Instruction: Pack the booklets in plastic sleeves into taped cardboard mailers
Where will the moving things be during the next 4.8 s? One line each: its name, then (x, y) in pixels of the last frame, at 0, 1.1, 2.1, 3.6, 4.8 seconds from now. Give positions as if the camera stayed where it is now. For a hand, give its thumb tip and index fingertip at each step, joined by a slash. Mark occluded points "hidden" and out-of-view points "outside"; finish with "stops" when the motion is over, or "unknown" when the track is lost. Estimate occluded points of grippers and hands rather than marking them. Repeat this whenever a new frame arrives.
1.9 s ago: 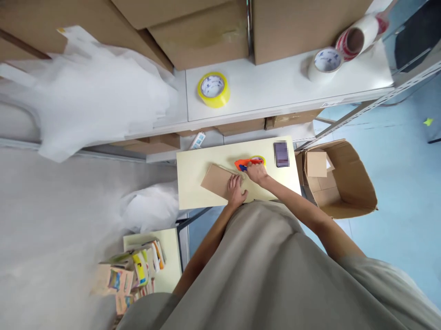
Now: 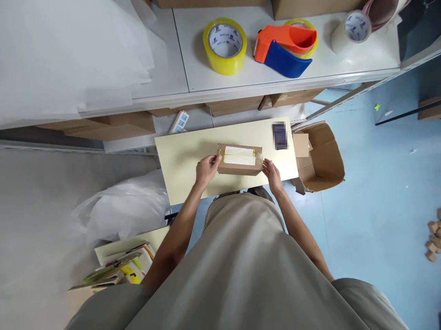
small cardboard mailer box: (240, 159) (244, 167) (248, 159) (273, 173) (323, 142)
left hand: (220, 156)/(220, 161) (234, 163)/(232, 171) (241, 177)/(236, 166) (284, 174)/(282, 179) (361, 141)/(358, 137)
right hand: (270, 160)/(262, 159) (261, 165)/(260, 164) (268, 169)/(268, 156) (325, 166)/(313, 167) (357, 154)/(349, 156)

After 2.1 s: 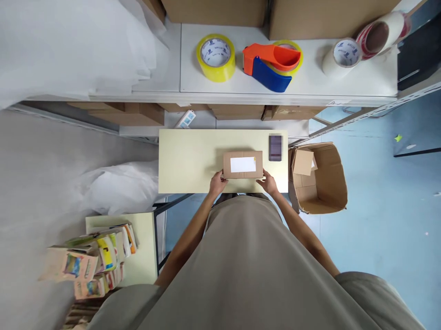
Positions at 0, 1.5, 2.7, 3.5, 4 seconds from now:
small cardboard mailer box: (243, 165) (265, 185) (323, 163) (319, 188) (319, 188)
left hand: (227, 180)/(226, 169) (268, 186)/(266, 191) (361, 169)/(359, 164) (323, 194)/(315, 191) (276, 223)/(272, 213)
right hand: (254, 178)/(259, 165) (312, 186)/(302, 186) (357, 182)/(349, 183) (337, 186)/(329, 188) (301, 206)/(292, 200)

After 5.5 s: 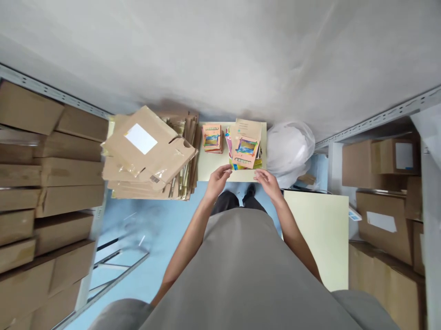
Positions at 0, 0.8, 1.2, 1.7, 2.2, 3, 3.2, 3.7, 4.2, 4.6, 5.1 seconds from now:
pink booklet with landscape cover: (246, 149) (246, 160) (252, 210) (287, 245) (346, 270) (368, 293) (362, 294) (354, 294) (351, 282) (359, 301) (347, 293)
left hand: (232, 170)/(233, 166) (233, 173)/(235, 172) (247, 193)/(249, 190) (287, 239)/(279, 232) (345, 271)/(332, 255) (353, 298)/(352, 290) (340, 295)/(346, 293) (354, 291)/(341, 272) (353, 290)/(349, 275) (343, 309)/(349, 310) (354, 297)/(348, 278)
right hand: (254, 173)/(254, 170) (248, 173)/(251, 175) (264, 212)/(263, 213) (316, 255)/(305, 246) (351, 295)/(342, 277) (362, 294)/(360, 284) (364, 301)/(348, 286) (371, 323)/(359, 297) (362, 312)/(356, 295) (367, 323)/(353, 300) (370, 328)/(354, 300)

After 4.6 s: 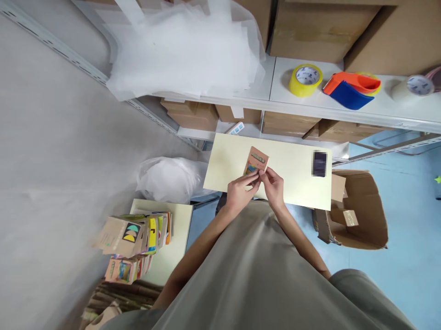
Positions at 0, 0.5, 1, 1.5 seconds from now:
left hand: (260, 181)/(262, 175) (246, 173)/(244, 167) (248, 171)/(245, 169) (247, 167)/(241, 172)
right hand: (259, 170)/(256, 168) (264, 167)/(258, 167) (266, 169)/(266, 168) (268, 170)/(269, 173)

